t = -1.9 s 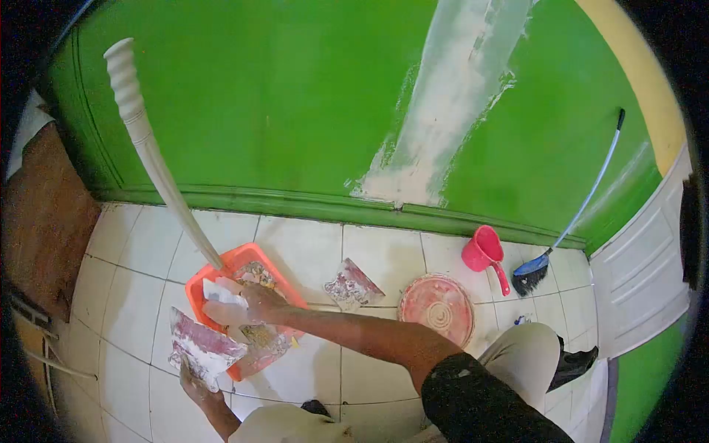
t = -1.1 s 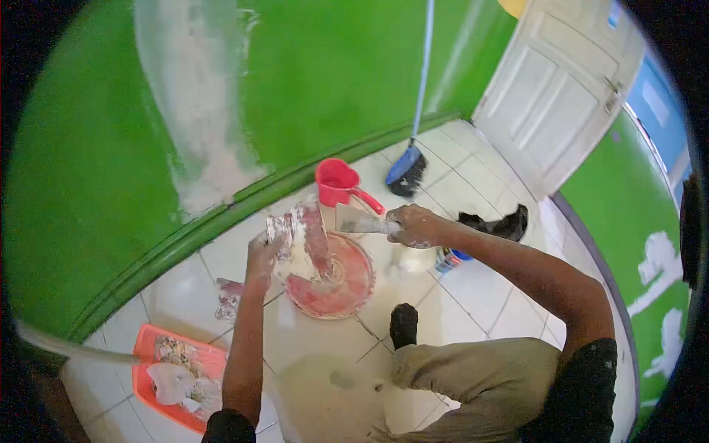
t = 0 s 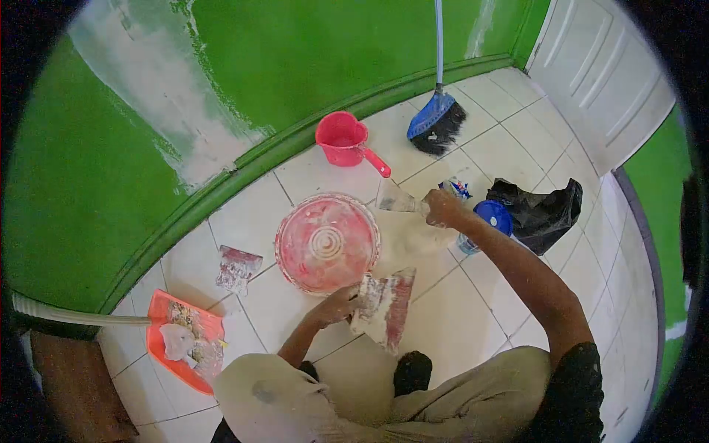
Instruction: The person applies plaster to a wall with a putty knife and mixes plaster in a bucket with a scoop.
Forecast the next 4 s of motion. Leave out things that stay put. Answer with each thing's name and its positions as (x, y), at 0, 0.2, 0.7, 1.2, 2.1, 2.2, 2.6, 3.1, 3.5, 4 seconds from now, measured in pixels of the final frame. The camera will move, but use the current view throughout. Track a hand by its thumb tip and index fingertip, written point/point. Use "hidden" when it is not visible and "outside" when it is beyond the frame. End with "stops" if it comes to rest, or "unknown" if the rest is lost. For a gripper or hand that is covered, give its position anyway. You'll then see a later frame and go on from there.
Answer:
wide red plaster-caked scraper: (383, 307) (398, 311) (402, 301) stops
narrow metal putty knife: (408, 202) (423, 202) (417, 200) (429, 222) (427, 232) stops
blue and white putty pouch: (455, 189) (455, 189) (455, 189) (455, 189) (451, 190) (451, 190) (446, 167) (378, 237) (365, 245) (354, 240)
left hand: (366, 301)/(370, 295) (382, 301)/(380, 301) (387, 292)/(388, 291) (389, 299)/(376, 307) (317, 162)/(303, 168) (302, 163)/(293, 164) (337, 192)/(341, 198) (357, 239)/(368, 238) (342, 249)/(350, 241) (340, 245)/(352, 239)
right hand: (430, 217)/(430, 205) (446, 218)/(445, 207) (439, 215)/(434, 201) (429, 237)/(437, 218) (453, 181)/(459, 174) (452, 181)/(459, 174) (452, 157)/(456, 159) (347, 221)/(353, 224) (334, 241)/(348, 244) (323, 232)/(335, 237)

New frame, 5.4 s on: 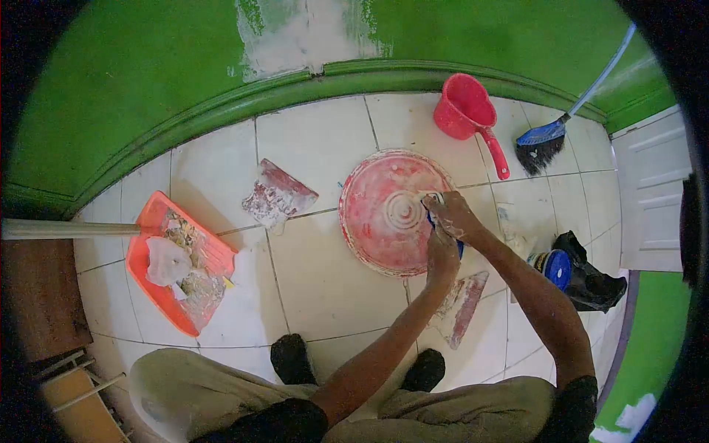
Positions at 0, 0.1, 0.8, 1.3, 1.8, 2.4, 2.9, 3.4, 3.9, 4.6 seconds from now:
blue and white putty pouch: (436, 221) (436, 219) (437, 221) (441, 222) (454, 217) (447, 208) (437, 220) (467, 227) (464, 228) (459, 230)
left hand: (444, 226)/(448, 227) (444, 224)/(448, 225) (445, 226)/(450, 226) (454, 233)/(453, 228) (460, 227)/(460, 223) (466, 227)/(459, 215) (454, 231)/(457, 230) (477, 244)/(482, 249) (474, 239)/(460, 230) (460, 223)/(444, 216)
right hand: (425, 207)/(428, 208) (426, 206)/(428, 205) (423, 202)/(430, 217) (431, 206)/(435, 216) (443, 197)/(449, 194) (440, 192)/(443, 189) (431, 217)/(445, 215) (456, 214)/(464, 218) (455, 209)/(455, 216) (448, 211)/(459, 207)

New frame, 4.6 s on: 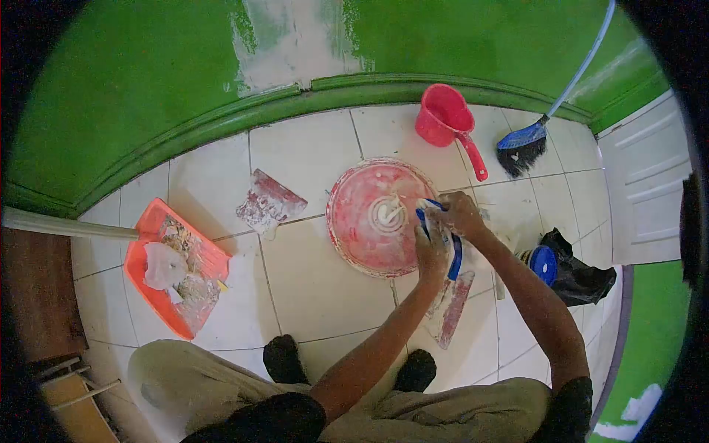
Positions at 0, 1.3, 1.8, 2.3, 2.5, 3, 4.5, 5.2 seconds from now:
narrow metal putty knife: (500, 281) (500, 281) (500, 281) (500, 281) (500, 281) (500, 281) (500, 281) (495, 247)
blue and white putty pouch: (441, 230) (445, 235) (453, 243) (454, 256) (459, 262) (465, 269) (516, 217) (524, 230)
left hand: (441, 223)/(426, 217) (434, 224)/(436, 223) (434, 235)/(437, 234) (440, 243)/(436, 240) (448, 250)/(441, 249) (452, 258)/(452, 265) (479, 248)/(472, 248) (465, 227)/(458, 232)
right hand: (429, 212)/(440, 209) (426, 207)/(433, 208) (430, 220)/(439, 221) (432, 230)/(446, 231) (437, 239)/(451, 238) (446, 244)/(453, 233) (536, 204)/(529, 206) (492, 267)/(502, 240)

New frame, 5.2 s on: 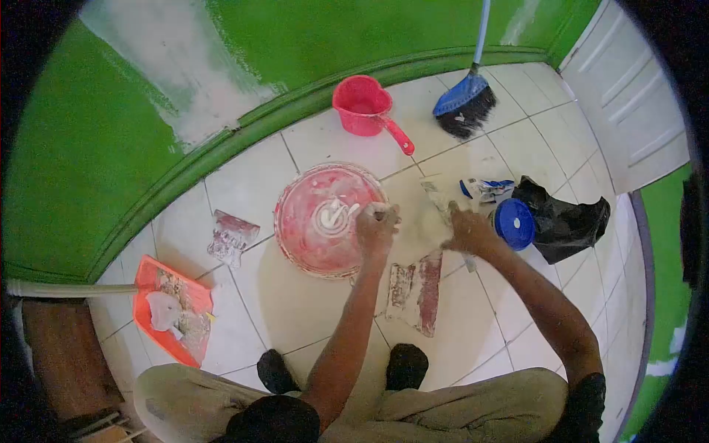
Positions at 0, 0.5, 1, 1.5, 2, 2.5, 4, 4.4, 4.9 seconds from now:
narrow metal putty knife: (446, 217) (357, 210) (350, 200) (361, 217) (347, 218) (348, 226) (366, 211) (366, 228) (367, 217)
left hand: (396, 206)/(393, 214) (271, 164)/(268, 167) (278, 225)/(275, 226) stops
right hand: (451, 239)/(455, 207) (392, 218)/(382, 209) (377, 197)/(371, 192) (381, 228)/(376, 224) (362, 243)/(364, 238) (366, 250)/(359, 241) (381, 220)/(367, 209) (388, 238)/(371, 227) (392, 226)/(376, 217)

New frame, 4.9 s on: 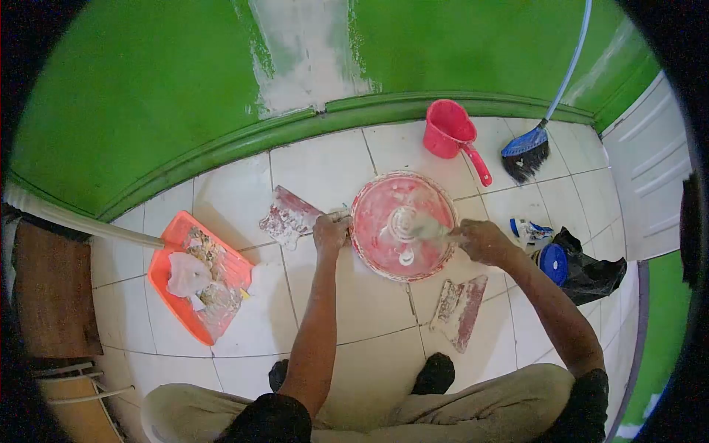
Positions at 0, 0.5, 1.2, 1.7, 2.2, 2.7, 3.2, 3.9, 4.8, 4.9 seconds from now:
narrow metal putty knife: (439, 231) (440, 258) (434, 258) (433, 242) (439, 233) (445, 238) (443, 238) (460, 229) (431, 231) (436, 224)
right hand: (463, 245)/(452, 233) (454, 275)/(449, 260) (450, 272)/(443, 260) (456, 254)/(445, 244) (465, 245)/(455, 236) (470, 239)/(460, 236) (468, 237)/(460, 235) (474, 251)/(469, 240) (433, 250)/(437, 244) (437, 237)/(441, 232)

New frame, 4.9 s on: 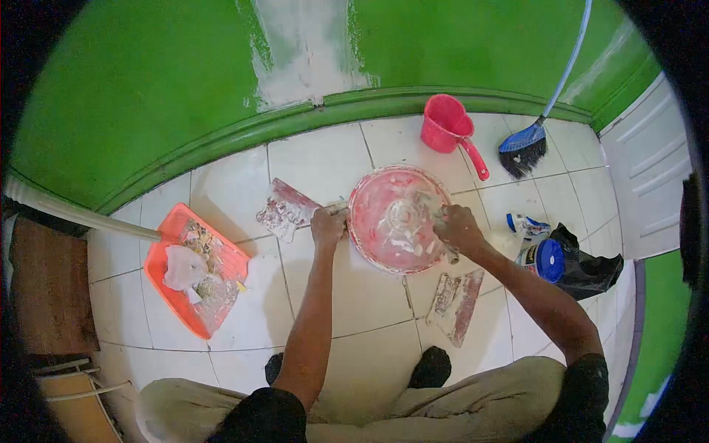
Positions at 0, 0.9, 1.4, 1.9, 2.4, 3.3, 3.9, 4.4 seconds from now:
narrow metal putty knife: (433, 217) (415, 215) (426, 216) (444, 244) (447, 232) (456, 225) (457, 205) (443, 230)
right hand: (433, 230)/(438, 225) (433, 235)/(428, 226) (445, 229)/(436, 217) (470, 243)/(456, 232) (471, 233)/(459, 224) (482, 214)/(469, 211) (477, 213)/(470, 205) (467, 228)/(462, 218)

